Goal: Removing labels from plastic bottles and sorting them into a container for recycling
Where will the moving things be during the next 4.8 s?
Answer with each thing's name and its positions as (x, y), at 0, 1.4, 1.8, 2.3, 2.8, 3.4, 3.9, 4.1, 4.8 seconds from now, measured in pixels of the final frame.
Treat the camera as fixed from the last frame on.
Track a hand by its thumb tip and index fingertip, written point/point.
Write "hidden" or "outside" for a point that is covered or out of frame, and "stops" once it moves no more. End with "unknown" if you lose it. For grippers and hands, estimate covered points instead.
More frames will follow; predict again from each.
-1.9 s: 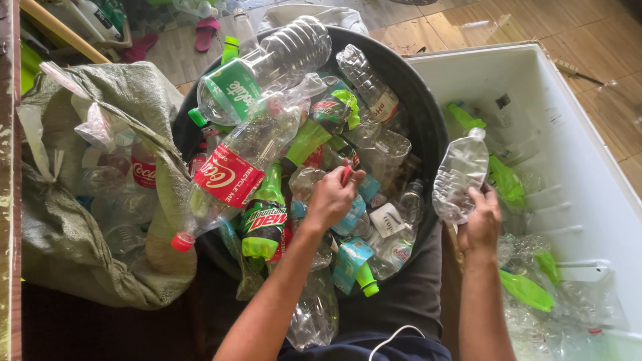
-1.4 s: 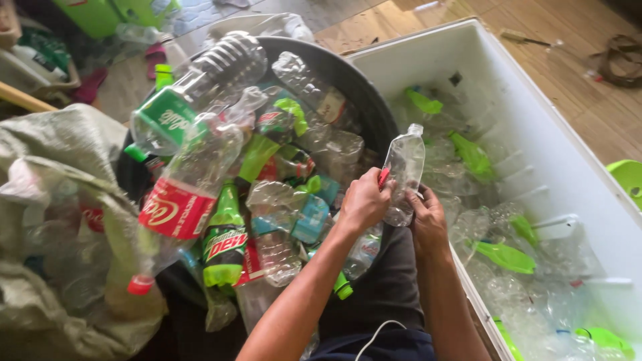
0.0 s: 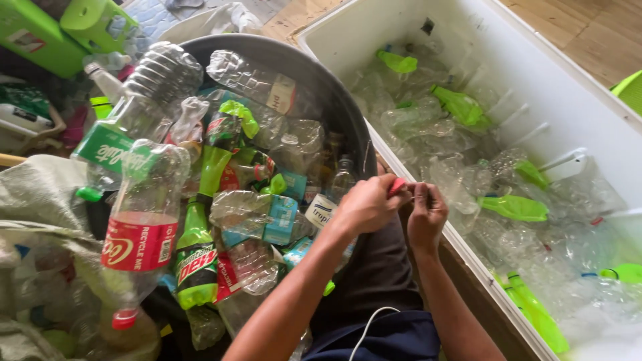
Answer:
red utility knife: (397, 187) (273, 201) (250, 204) (248, 200) (256, 210) (249, 205) (263, 204) (257, 208) (257, 206)
clear ribbed water bottle: (257, 216) (268, 211) (277, 180) (306, 154) (304, 156) (288, 162) (308, 154) (297, 159) (286, 163)
light blue bottle label: (280, 220) (287, 224) (286, 198) (297, 175) (297, 177) (283, 183) (296, 180) (285, 180) (282, 182)
left hand: (406, 199)/(401, 197) (279, 206)/(275, 191) (259, 204)/(242, 189) (255, 210)/(242, 193) (262, 211)/(254, 196) (254, 206)/(252, 191) (273, 203)/(265, 189) (277, 206)/(266, 196) (284, 204)/(274, 201)
right hand: (421, 180)/(406, 186) (277, 258)/(284, 199) (268, 207)/(289, 186) (292, 186)/(295, 176) (296, 193)/(297, 179) (291, 195)/(290, 173) (294, 192)/(293, 164) (292, 194)/(293, 166) (292, 200)/(290, 184)

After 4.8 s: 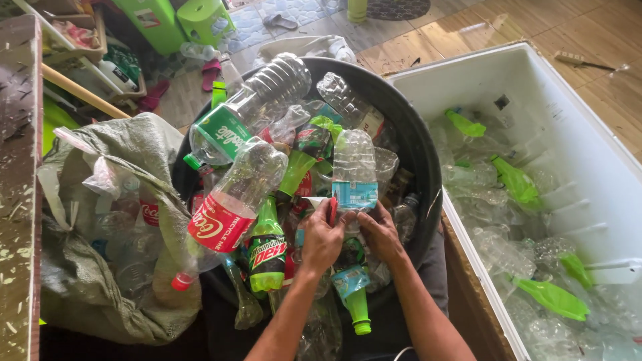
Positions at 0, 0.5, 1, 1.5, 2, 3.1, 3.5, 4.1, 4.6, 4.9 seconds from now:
red utility knife: (333, 210) (340, 206) (362, 216) (363, 220) (360, 214) (361, 199) (362, 202) (360, 206) (357, 210) (355, 215)
clear ribbed water bottle: (354, 178) (358, 170) (369, 179) (374, 182) (377, 181) (373, 182) (373, 184) stops
light blue bottle label: (354, 195) (354, 190) (368, 199) (368, 200) (370, 199) (368, 202) (368, 203) (366, 207) stops
left hand: (361, 214)/(349, 209) (352, 209)/(342, 198) (374, 227)/(365, 203) (370, 229)/(367, 208) (357, 224)/(355, 201) (357, 209)/(354, 212) (355, 212)/(353, 218) (354, 216)/(353, 227) (354, 219)/(350, 230) (350, 227)/(347, 238)
right hand: (360, 214)/(360, 198) (384, 208)/(366, 179) (387, 198)/(364, 194) (398, 190)/(366, 176) (376, 189)/(368, 182) (392, 178)/(367, 195) (392, 179)/(366, 199) (384, 183)/(363, 205) (381, 180)/(360, 201) (383, 186)/(365, 199)

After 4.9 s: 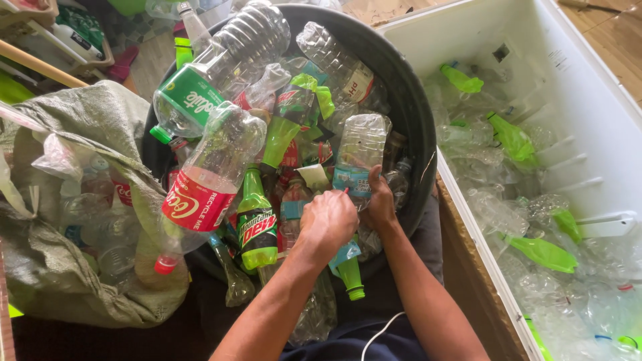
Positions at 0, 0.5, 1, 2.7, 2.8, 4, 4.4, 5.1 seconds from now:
red utility knife: (345, 192) (343, 199) (343, 212) (332, 194) (331, 196) (299, 184) (305, 183) (316, 188)
clear ribbed water bottle: (359, 160) (358, 161) (357, 162) (353, 175) (352, 174) (315, 155) (312, 155) (339, 175)
light blue bottle label: (353, 180) (352, 182) (350, 182) (363, 194) (362, 196) (357, 179) (349, 177) (382, 177)
left hand: (341, 205)/(338, 216) (340, 210)/(337, 222) (336, 222)/(334, 234) (342, 201)/(335, 178) (343, 202)/(337, 181) (315, 186)/(310, 185) (317, 184)/(314, 182) (327, 184)/(327, 202)
right hand: (375, 160)/(356, 174) (370, 158)/(350, 172) (372, 161)/(355, 180) (371, 179)/(362, 182) (369, 172)/(363, 179) (362, 165)/(353, 166) (335, 182)/(340, 176) (376, 165)/(370, 159)

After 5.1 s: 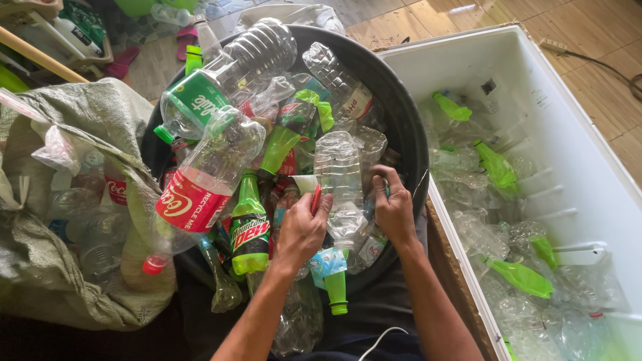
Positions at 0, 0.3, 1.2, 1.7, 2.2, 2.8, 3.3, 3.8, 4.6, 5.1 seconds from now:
red utility knife: (316, 198) (316, 198) (326, 194) (307, 182) (316, 192) (341, 200) (411, 209) (401, 213) (432, 213) hidden
clear ribbed water bottle: (340, 186) (339, 182) (355, 221) (345, 221) (372, 217) (447, 184) (456, 197) (454, 214) hidden hidden
left hand: (328, 194)/(326, 212) (332, 192)/(327, 211) (348, 193)/(339, 205) (329, 180)/(325, 180) (330, 197)/(329, 202) (348, 212)/(345, 197) (406, 222)/(401, 212) (399, 225)/(395, 213) (420, 224)/(421, 214) unknown
right hand: (376, 179)/(370, 172) (371, 193)/(373, 159) (359, 199)/(353, 202) (349, 219)/(343, 214) (385, 220)/(379, 208) (459, 195)/(462, 180) (470, 208)/(472, 201) (466, 218)/(472, 217) (460, 204)/(454, 214) (399, 208)/(396, 229)

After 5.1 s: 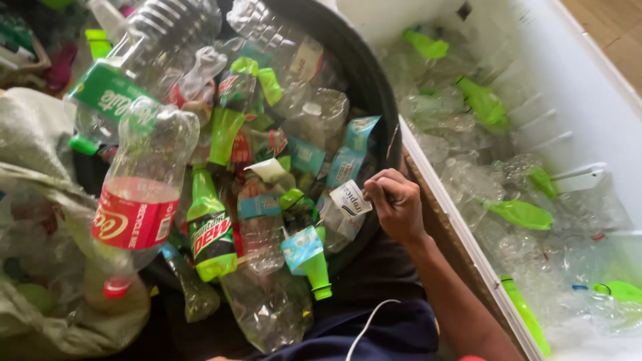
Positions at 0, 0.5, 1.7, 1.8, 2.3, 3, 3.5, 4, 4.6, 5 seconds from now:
red utility knife: hidden hidden (270, 241) (270, 243) (224, 234) (259, 195) (270, 183) (265, 184) (270, 185) (278, 188)
green Mountain Dew bottle: (306, 244) (306, 244) (306, 244) (292, 259) (294, 236) (292, 185) (299, 180) (310, 168) (317, 169) (321, 167)
loose light blue label: (302, 249) (302, 249) (302, 249) (297, 257) (278, 248) (323, 244) stops
right hand: (365, 181)/(366, 203) (348, 172)/(345, 177) (322, 249)/(296, 242) (318, 249)/(297, 236) (319, 225)/(316, 220) (307, 205)/(309, 187) (311, 192)/(309, 177) (331, 176)/(321, 164) (337, 174)/(324, 171) (340, 174)/(327, 172)

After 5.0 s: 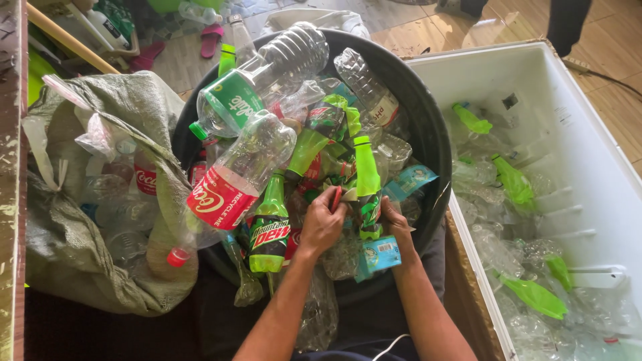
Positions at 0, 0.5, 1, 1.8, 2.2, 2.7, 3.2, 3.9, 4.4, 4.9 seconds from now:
red utility knife: (336, 199) (343, 201) (334, 202) (383, 200) (384, 197) (383, 196) (380, 216) (395, 224) (374, 211) (382, 212)
green Mountain Dew bottle: (368, 191) (367, 189) (384, 190) (377, 186) (376, 185) (374, 186) (375, 181) (373, 185) (369, 183) (367, 186)
left hand: (345, 208)/(352, 199) (356, 203)/(351, 205) (346, 205)/(337, 190) (383, 202)/(392, 186) (378, 197)/(394, 185) (376, 197)/(385, 187) (380, 220)/(380, 212) (385, 229)/(381, 220) (380, 215)/(377, 207) (382, 219)/(377, 211)
right hand: (385, 201)/(373, 196) (364, 221)/(370, 191) (403, 205)/(378, 188) (398, 199)/(395, 190) (400, 192)/(387, 190) (387, 201)/(389, 188) (402, 188)/(381, 189) (393, 190)/(368, 187) (392, 192)/(378, 196) (389, 191)/(376, 197)

